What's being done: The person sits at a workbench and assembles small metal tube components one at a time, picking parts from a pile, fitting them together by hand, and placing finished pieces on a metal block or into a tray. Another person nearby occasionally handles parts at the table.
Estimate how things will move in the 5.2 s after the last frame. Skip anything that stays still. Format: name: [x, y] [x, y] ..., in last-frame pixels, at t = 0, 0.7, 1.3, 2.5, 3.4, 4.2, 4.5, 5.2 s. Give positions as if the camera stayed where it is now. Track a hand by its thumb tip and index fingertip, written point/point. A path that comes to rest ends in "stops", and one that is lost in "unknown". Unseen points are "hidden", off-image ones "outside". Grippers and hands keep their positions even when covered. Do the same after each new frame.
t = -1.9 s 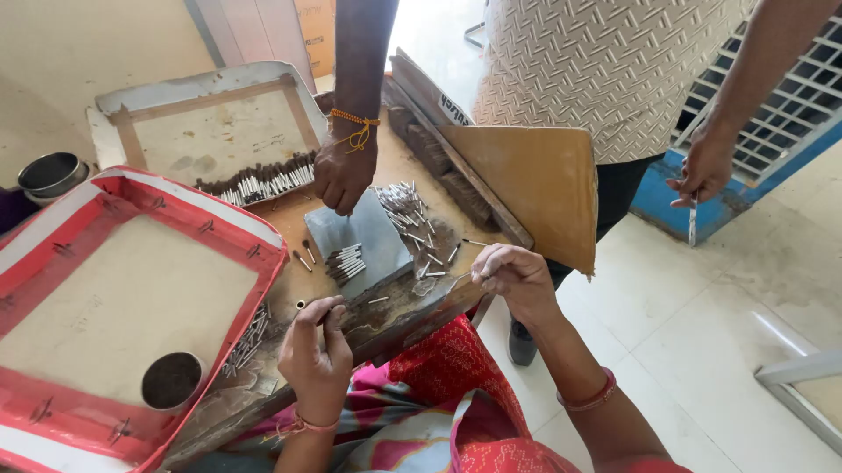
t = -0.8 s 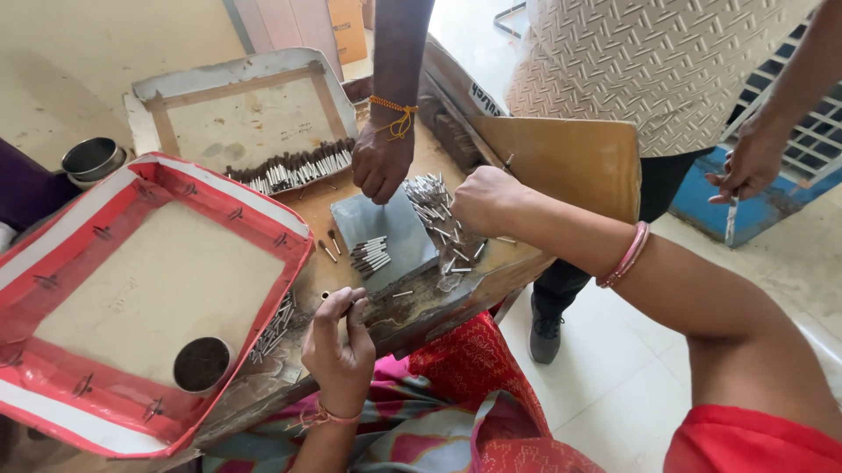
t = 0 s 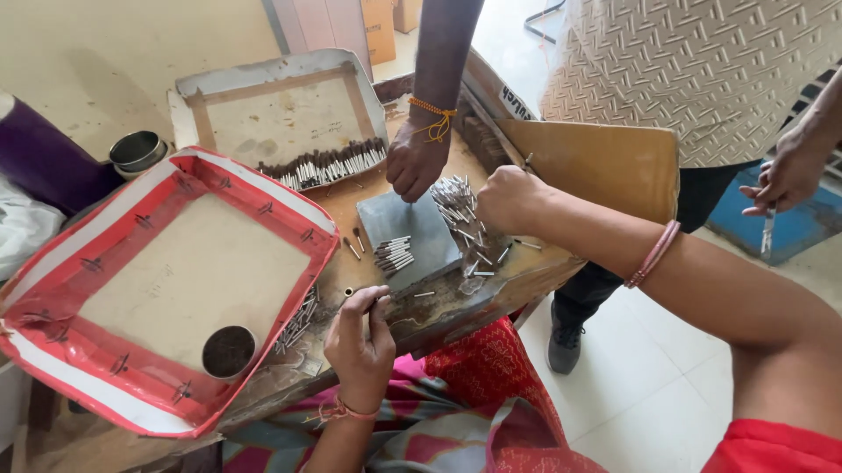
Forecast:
thin black-handled tool: [528, 163] [533, 165] [542, 278] [547, 282] [500, 327] hidden hidden [477, 330]
small silver tube component: hidden hidden hidden hidden [417, 308] [425, 321] [429, 322] [396, 313]
left hand: [382, 297]/[374, 290] [382, 298]/[375, 290] [384, 298]/[376, 289] [390, 295]/[381, 289] [409, 305]/[415, 304] [405, 311]/[412, 315] [408, 312]/[416, 315] [396, 312]/[396, 313]
right hand: [498, 218]/[507, 217] [504, 218]/[510, 220] [532, 281]/[529, 269] [546, 288]/[543, 277] [498, 295]/[486, 284] [461, 343]/[450, 328] [466, 339]/[448, 320] [466, 328]/[460, 319]

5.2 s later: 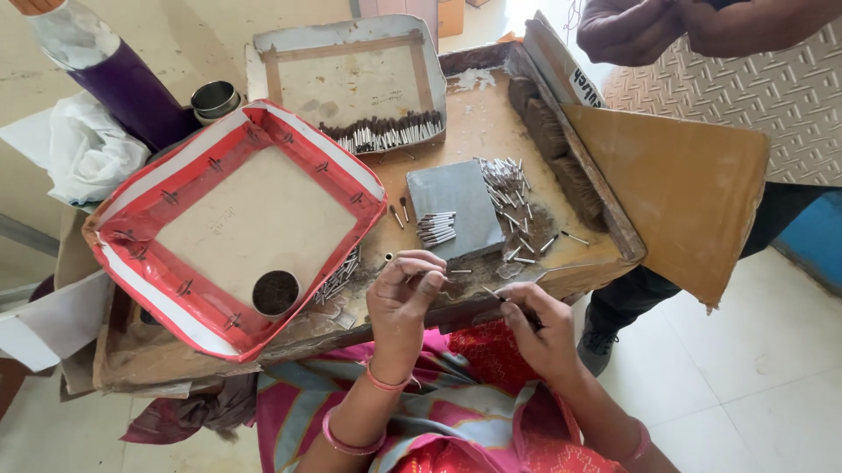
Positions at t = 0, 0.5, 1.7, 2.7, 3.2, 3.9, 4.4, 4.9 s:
thin black-handled tool: [518, 309] [525, 315] hidden [546, 290] [538, 273] hidden hidden [517, 314]
small silver tube component: [443, 277] [493, 305] [489, 321] hidden hidden hidden hidden hidden
left hand: [443, 276]/[443, 277] [483, 299]/[484, 296] [487, 311]/[484, 315] [447, 260]/[450, 245] [478, 266]/[479, 258] [467, 274]/[472, 276] [471, 285]/[471, 284] [470, 289]/[469, 283]
right hand: [508, 305]/[503, 296] [501, 313]/[509, 313] [497, 338]/[499, 328] [505, 287]/[485, 262] [526, 271]/[532, 262] [509, 306]/[492, 277] [498, 302]/[485, 271] [496, 309]/[492, 298]

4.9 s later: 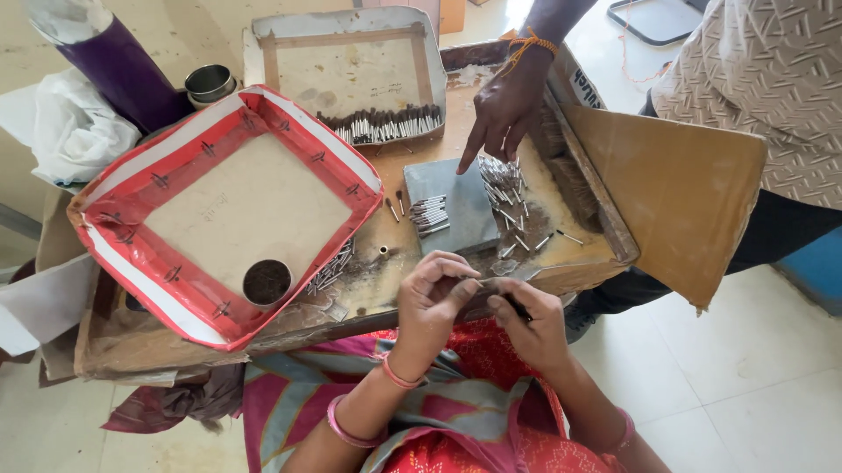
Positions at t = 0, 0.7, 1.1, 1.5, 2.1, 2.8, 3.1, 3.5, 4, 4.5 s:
thin black-handled tool: [514, 305] [519, 304] [599, 253] [580, 243] [543, 299] [518, 316] [518, 321] [567, 248] [556, 244] [577, 246]
small silver tube component: [479, 285] [489, 291] [478, 286] [478, 287] [481, 288] [490, 301] [490, 303] [473, 261] hidden hidden
left hand: [469, 279]/[468, 273] [479, 284]/[478, 283] [469, 276]/[474, 278] [468, 281]/[471, 281] [472, 281]/[475, 283] [481, 291]/[477, 295] [484, 299]/[484, 300] [461, 267]/[464, 262] [443, 234]/[445, 221] [439, 351]/[427, 335]
right hand: [494, 300]/[490, 289] [498, 299]/[502, 296] [591, 251]/[589, 228] [564, 237]/[563, 227] [527, 297]/[522, 274] [499, 311]/[501, 311] [498, 323]/[499, 320] [545, 242]/[551, 239] [533, 247]/[558, 243] [563, 254]/[578, 254]

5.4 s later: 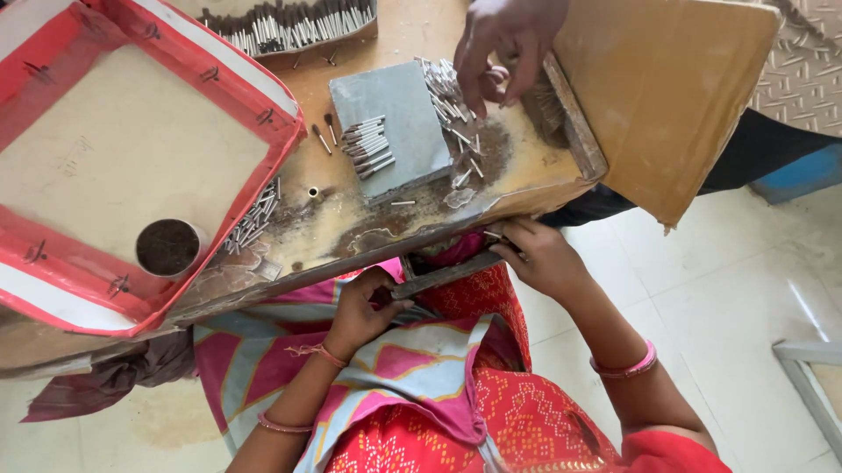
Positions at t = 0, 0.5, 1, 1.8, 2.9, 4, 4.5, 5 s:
small silver tube component: hidden hidden hidden hidden [415, 249] [427, 263] [430, 258] [439, 261]
long dark flat strip: [445, 275] [434, 251] hidden hidden hidden hidden hidden hidden
left hand: [409, 305]/[391, 290] [402, 279]/[376, 287] [436, 296]/[430, 289] [385, 229]/[387, 223] [389, 235]/[391, 232] [417, 252]/[417, 253] [420, 250]/[416, 252] [428, 263]/[426, 260]
right hand: [497, 246]/[496, 230] [490, 177]/[481, 164] [463, 195]/[467, 181] [471, 222]/[453, 197] [443, 257]/[422, 232] [434, 272]/[438, 264] [441, 265]/[445, 260] [447, 258]/[451, 258]

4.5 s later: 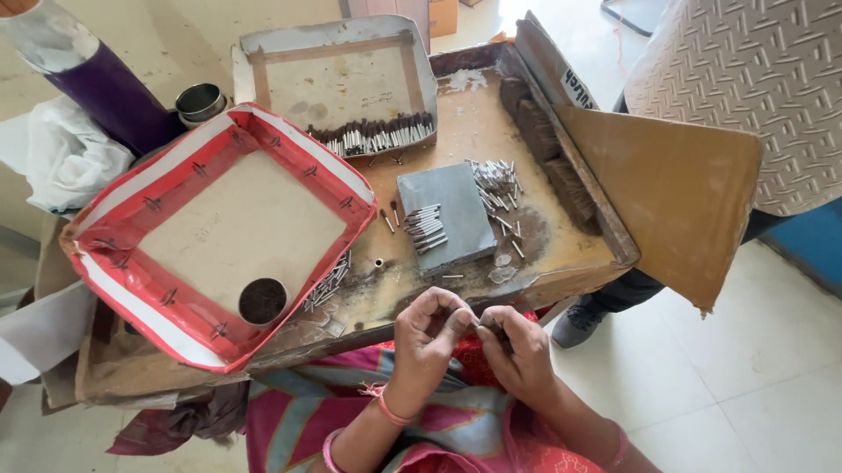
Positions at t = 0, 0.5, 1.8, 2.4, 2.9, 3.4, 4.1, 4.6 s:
thin black-handled tool: hidden hidden hidden [513, 305] hidden hidden [508, 323] [511, 319]
small silver tube component: [475, 321] [483, 325] [464, 285] [478, 295] [474, 293] [477, 302] [481, 307] [486, 305]
left hand: [467, 313]/[464, 313] [474, 325]/[472, 322] [454, 278]/[457, 278] [476, 300]/[476, 294] [458, 285]/[460, 281] [472, 297]/[470, 292] [468, 301]/[470, 298] [479, 305]/[478, 300]
right hand: [485, 328]/[488, 323] [490, 322]/[493, 323] [487, 301]/[480, 279] [491, 297]/[488, 295] [495, 310]/[485, 288] [490, 310]/[482, 275] [486, 315]/[494, 312] [492, 312]/[495, 308]

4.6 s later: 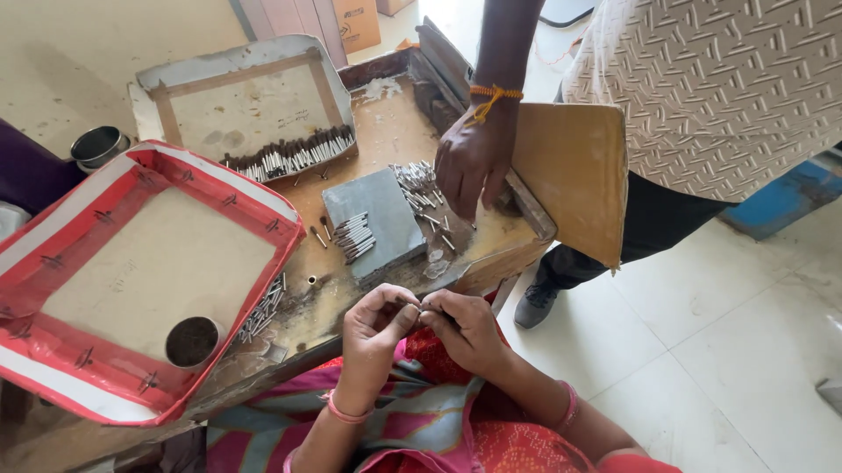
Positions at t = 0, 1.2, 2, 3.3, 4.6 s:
red cardboard tray: [145, 279] [145, 279] [145, 279] [145, 279] [205, 329]
small steel cup of brown powder: [192, 342] [192, 342] [192, 342] [192, 342] [239, 398]
thin black-handled tool: [445, 317] [446, 323] [450, 322] [468, 280] [321, 227]
small silver tube component: [420, 307] [419, 316] [424, 318] [428, 276] hidden
left hand: [413, 308]/[412, 303] [412, 312]/[406, 310] [416, 314]/[409, 311] [421, 278]/[420, 274] [375, 330]/[370, 321]
right hand: [426, 313]/[428, 309] [428, 322]/[428, 316] [432, 320]/[434, 316] [443, 277]/[445, 274] [307, 245]/[325, 228]

